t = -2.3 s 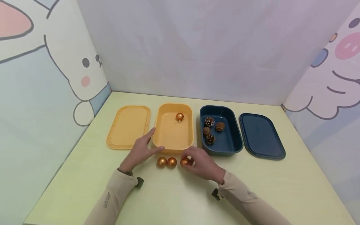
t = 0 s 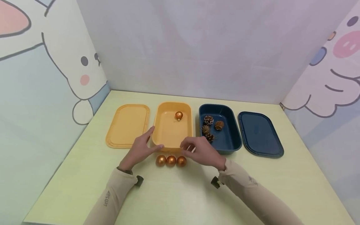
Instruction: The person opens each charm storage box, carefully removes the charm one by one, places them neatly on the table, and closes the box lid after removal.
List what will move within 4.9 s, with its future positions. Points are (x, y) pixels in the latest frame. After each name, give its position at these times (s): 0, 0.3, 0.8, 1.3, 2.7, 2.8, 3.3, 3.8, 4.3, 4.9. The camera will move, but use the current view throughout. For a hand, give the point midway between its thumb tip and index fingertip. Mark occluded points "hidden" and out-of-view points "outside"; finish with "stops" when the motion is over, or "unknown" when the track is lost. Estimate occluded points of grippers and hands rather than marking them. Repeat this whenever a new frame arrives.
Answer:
copper ball ornament: (179, 116) (179, 116) (179, 116) (179, 115) (178, 115) (178, 114) (183, 122) (190, 136) (193, 150) (194, 161)
right hand: (181, 152) (177, 134) (176, 102) (175, 108) (173, 114) (173, 114) (182, 122) (188, 138) (191, 152) (193, 164)

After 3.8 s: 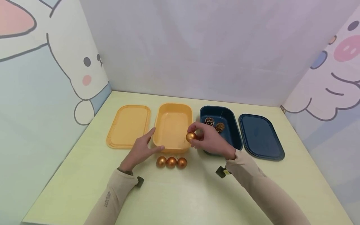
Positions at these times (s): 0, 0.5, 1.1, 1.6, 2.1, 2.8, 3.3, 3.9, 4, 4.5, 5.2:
copper ball ornament: (191, 137) (193, 151) (194, 162) (192, 163) stops
right hand: (189, 139) (191, 153) (193, 165) (191, 166) (190, 166) (194, 161) (202, 145) (210, 137) (210, 137) (209, 140) (210, 140)

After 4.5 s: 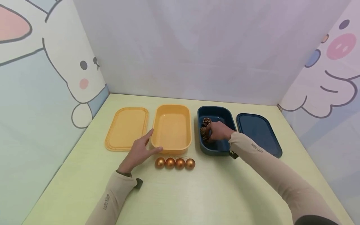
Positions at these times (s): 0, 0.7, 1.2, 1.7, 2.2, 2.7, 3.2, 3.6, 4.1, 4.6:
brown pine cone: (207, 138) (208, 138) (211, 130) (211, 139) (208, 149) (205, 158) (204, 162) (203, 164) stops
right hand: (207, 140) (208, 140) (210, 132) (209, 141) (206, 153) (205, 162) (203, 167) (202, 170) (202, 166) (201, 164)

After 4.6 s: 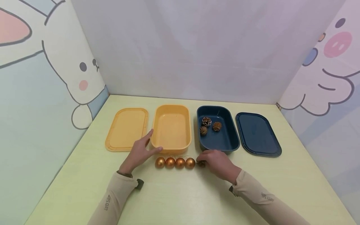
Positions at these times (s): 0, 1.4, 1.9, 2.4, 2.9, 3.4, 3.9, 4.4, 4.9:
right hand: (201, 163) (202, 163) (202, 161) (205, 135) (207, 129) stops

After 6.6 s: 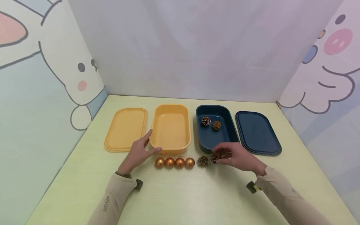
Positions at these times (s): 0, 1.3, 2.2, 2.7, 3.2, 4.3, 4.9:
right hand: (215, 160) (216, 167) (216, 164) (216, 164) (217, 159) (216, 115) (214, 125)

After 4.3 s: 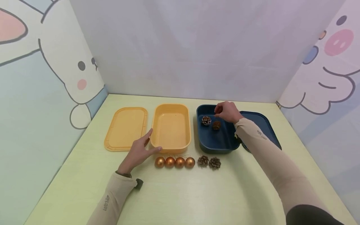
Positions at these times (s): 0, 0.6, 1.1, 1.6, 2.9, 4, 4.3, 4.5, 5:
light brown pine cone: (216, 126) (216, 126) (217, 126) (216, 117) (227, 149) (228, 164) stops
right hand: (216, 115) (215, 125) (216, 125) (213, 119) (230, 149) (229, 167) stops

